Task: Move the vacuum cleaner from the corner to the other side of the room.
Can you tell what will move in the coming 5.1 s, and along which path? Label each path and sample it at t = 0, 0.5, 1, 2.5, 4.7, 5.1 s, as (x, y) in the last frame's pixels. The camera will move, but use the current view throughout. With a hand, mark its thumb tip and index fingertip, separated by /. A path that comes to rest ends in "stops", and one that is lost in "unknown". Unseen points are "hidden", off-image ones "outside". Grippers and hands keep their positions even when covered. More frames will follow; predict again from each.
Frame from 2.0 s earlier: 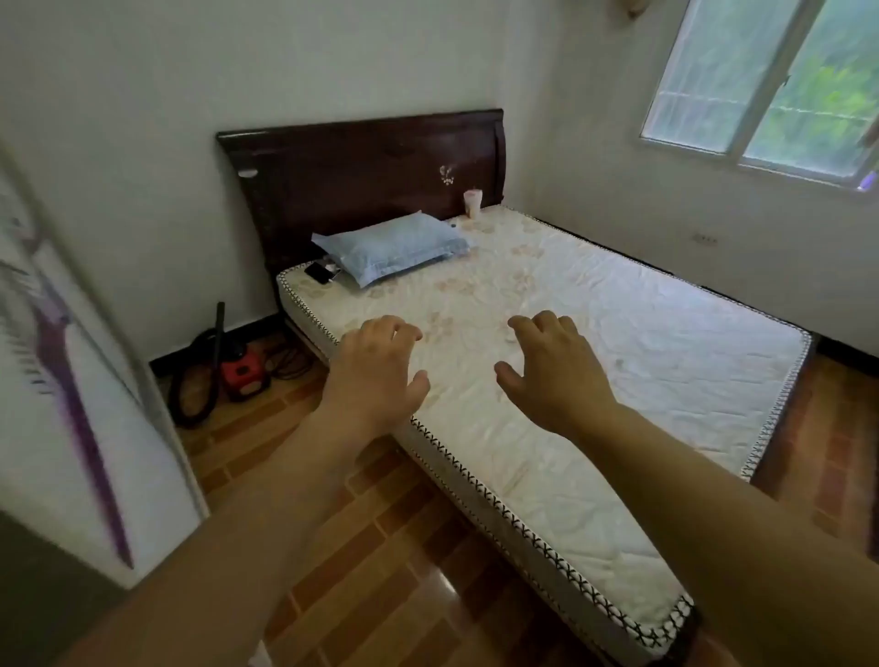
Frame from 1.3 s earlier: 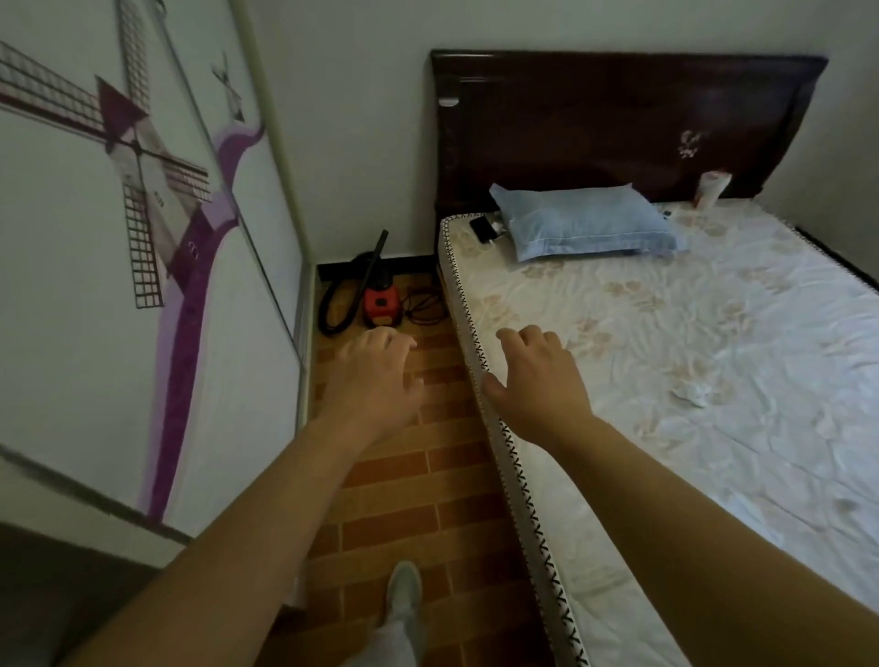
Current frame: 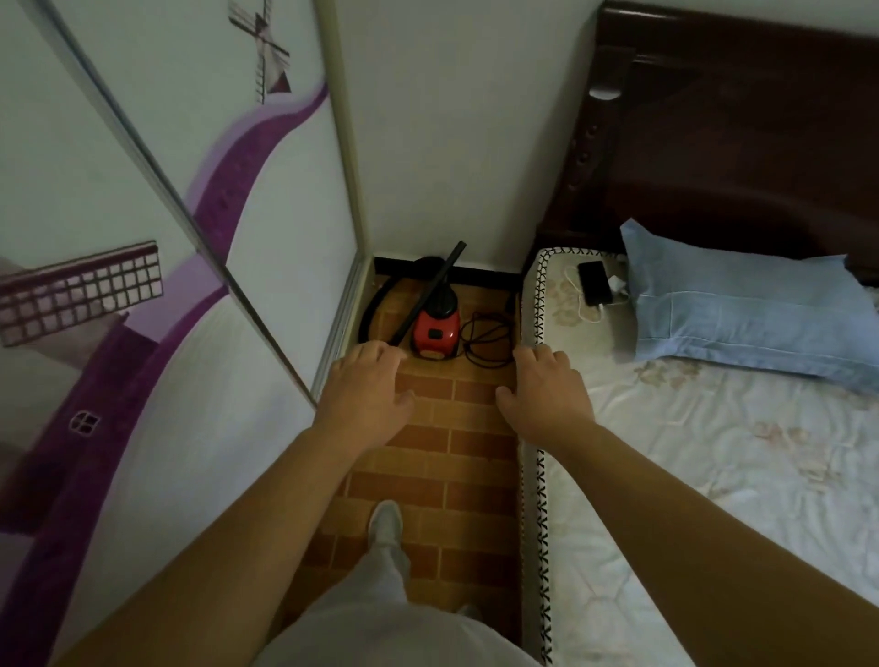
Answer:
left hand: (411, 389)/(404, 351) (417, 296)/(417, 270) (438, 243)/(437, 224) (450, 317)/(451, 309) (454, 348)/(457, 341) (459, 329)/(461, 322)
right hand: (503, 383)/(516, 360) (479, 293)/(491, 280) (494, 235)/(502, 231) (470, 320)/(477, 315) unknown

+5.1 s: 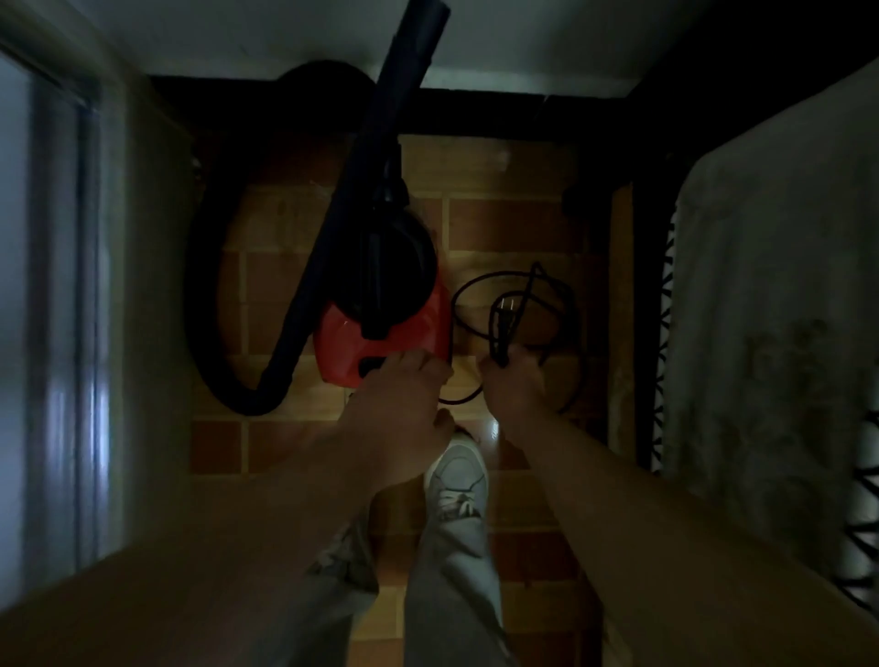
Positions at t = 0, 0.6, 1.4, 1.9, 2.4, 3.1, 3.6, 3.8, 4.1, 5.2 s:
red and black vacuum cleaner with hose: (383, 296) (383, 296) (378, 310) (366, 314) (362, 325) hidden hidden hidden hidden hidden
black power cord with plug: (504, 323) (515, 280) (413, 245) (406, 242) (415, 254) hidden hidden hidden hidden hidden
left hand: (449, 406)/(454, 361) (418, 359)/(435, 307) (333, 309)/(310, 236) (324, 294)/(307, 231) (327, 309)/(304, 223) unknown
right hand: (482, 357)/(485, 354) (486, 294)/(488, 298) (356, 279)/(378, 265) (335, 283)/(367, 266) (345, 294)/(352, 285) unknown

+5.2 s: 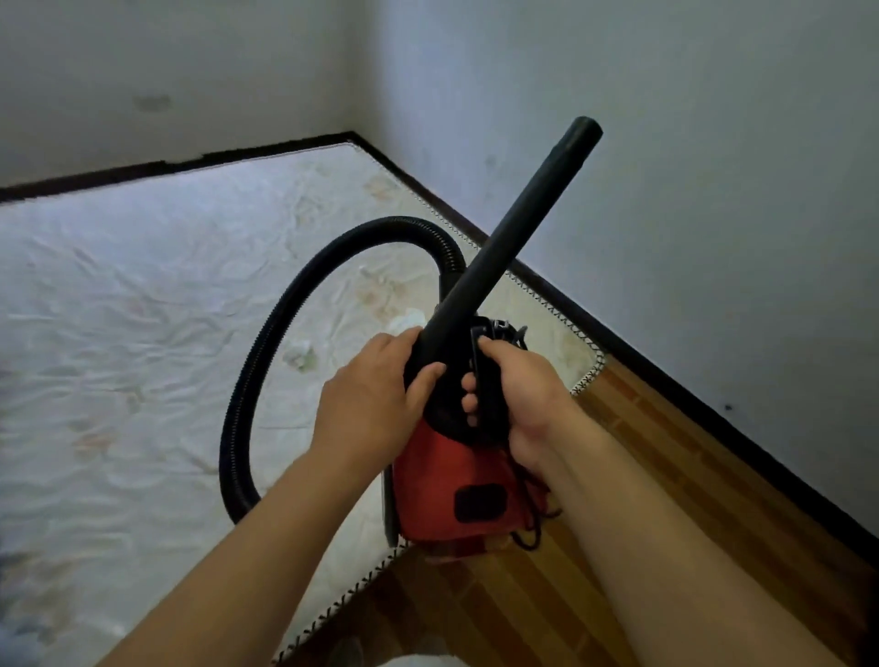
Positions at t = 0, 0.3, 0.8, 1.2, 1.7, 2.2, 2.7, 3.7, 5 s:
red and black vacuum cleaner with hose: (457, 447) (560, 456) (756, 457) (807, 439) (870, 390) outside (853, 277) (751, 187) (555, 101)
black power cord with plug: (504, 338) (633, 360) (850, 389) outside outside outside outside (752, 144) (546, 74)
left hand: (440, 361)/(425, 327) (564, 368)/(554, 341) (755, 382)/(745, 355) (816, 381)/(809, 363) outside outside (847, 243)/(834, 239) (729, 163)/(717, 160) (539, 78)/(531, 75)
right hand: (481, 342)/(456, 358) (610, 354)/(583, 371) (823, 373)/(774, 381) (878, 372)/(831, 381) outside outside outside/(847, 239) (744, 140)/(732, 156) (538, 76)/(534, 89)

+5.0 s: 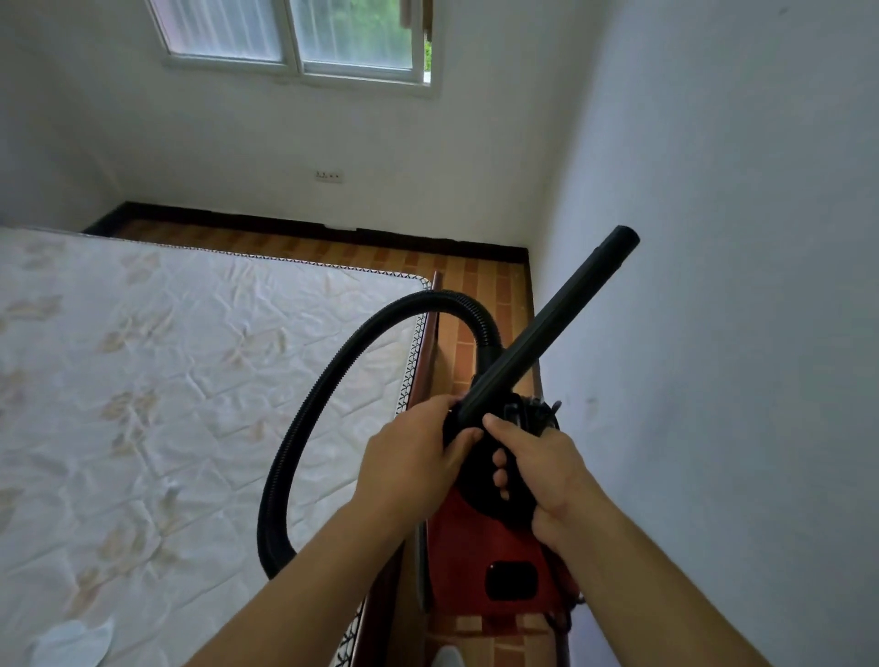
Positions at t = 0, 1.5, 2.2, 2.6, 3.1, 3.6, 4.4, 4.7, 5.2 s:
red and black vacuum cleaner with hose: (492, 523) (498, 175) (478, 135) (475, 126) (444, 109) (381, 104) (312, 104) (290, 108) (286, 111)
black power cord with plug: (541, 417) (509, 140) (486, 110) (476, 104) (434, 91) (368, 85) (296, 93) (277, 98) (283, 103)
left hand: (476, 426)/(470, 402) (483, 145)/(478, 142) (466, 111)/(462, 109) (462, 103)/(456, 103) (427, 93)/(419, 96) (362, 91)/(353, 96) (291, 94)/(283, 99) (267, 97)/(260, 103) (268, 100)/(262, 103)
right hand: (484, 416)/(484, 433) (489, 145)/(488, 153) (470, 114)/(469, 120) (464, 108)/(464, 115) (427, 97)/(428, 102) (363, 94)/(367, 95) (293, 98)/(296, 103) (272, 101)/(277, 108) (276, 105)/(282, 115)

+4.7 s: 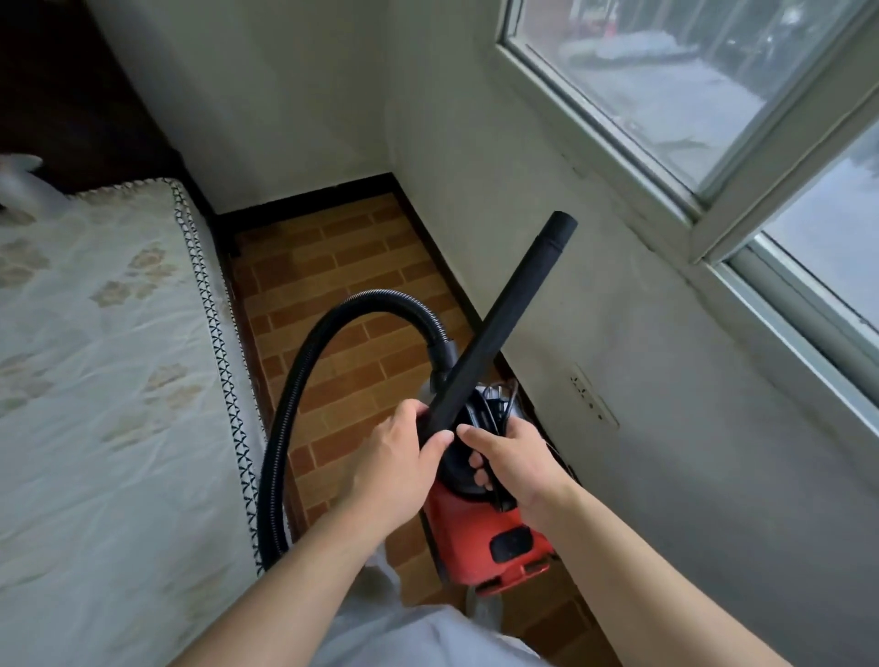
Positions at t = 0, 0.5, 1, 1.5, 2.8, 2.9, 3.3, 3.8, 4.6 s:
red and black vacuum cleaner with hose: (478, 501) (487, 460) (516, 447) (481, 448) (433, 460) (423, 461) (396, 485) (397, 496) (405, 495)
black power cord with plug: (496, 408) (526, 393) (547, 404) (548, 471) (422, 526) (406, 524) (386, 522) (390, 525) (397, 519)
left hand: (445, 426)/(426, 409) (475, 388)/(461, 373) (506, 371)/(501, 357) (516, 392)/(526, 384) (466, 472)/(482, 478) (458, 477)/(474, 486) (429, 495)/(440, 502) (423, 500)/(431, 504) (423, 509)/(430, 512)
right hand: (460, 426)/(469, 433) (489, 403)/(494, 415) (512, 406)/(516, 414) (511, 445)/(511, 454) (448, 497)/(446, 498) (435, 498)/(432, 499) (405, 506)/(402, 506) (401, 512)/(400, 511) (402, 507)/(407, 506)

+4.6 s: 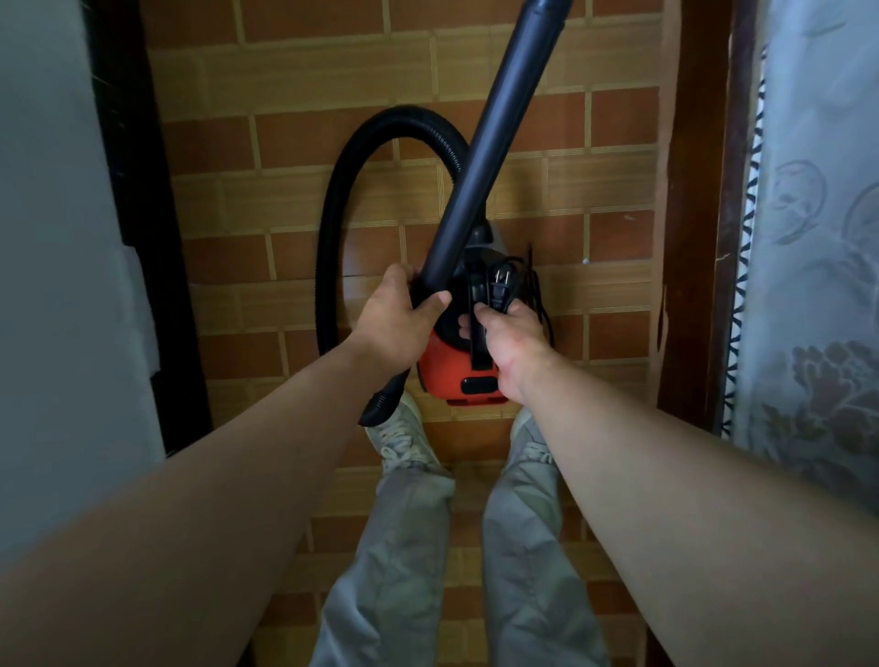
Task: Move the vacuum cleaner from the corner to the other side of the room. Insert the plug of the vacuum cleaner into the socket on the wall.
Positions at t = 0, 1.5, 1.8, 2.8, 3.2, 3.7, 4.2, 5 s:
black power cord with plug: (500, 289) (534, 300) (560, 307) (559, 335) (528, 321) (502, 291) (559, 343) hidden
left hand: (443, 286)/(427, 274) (413, 264)/(402, 254) (404, 265)/(391, 245) (577, 321)/(573, 336) (555, 307)/(543, 320) (559, 285)/(546, 296) (602, 324)/(591, 338) unknown
right hand: (481, 307)/(471, 305) (515, 312)/(512, 312) (542, 320)/(552, 327) (602, 343)/(581, 340) (638, 332)/(617, 330) (653, 335)/(631, 337) (643, 380)/(649, 342) unknown

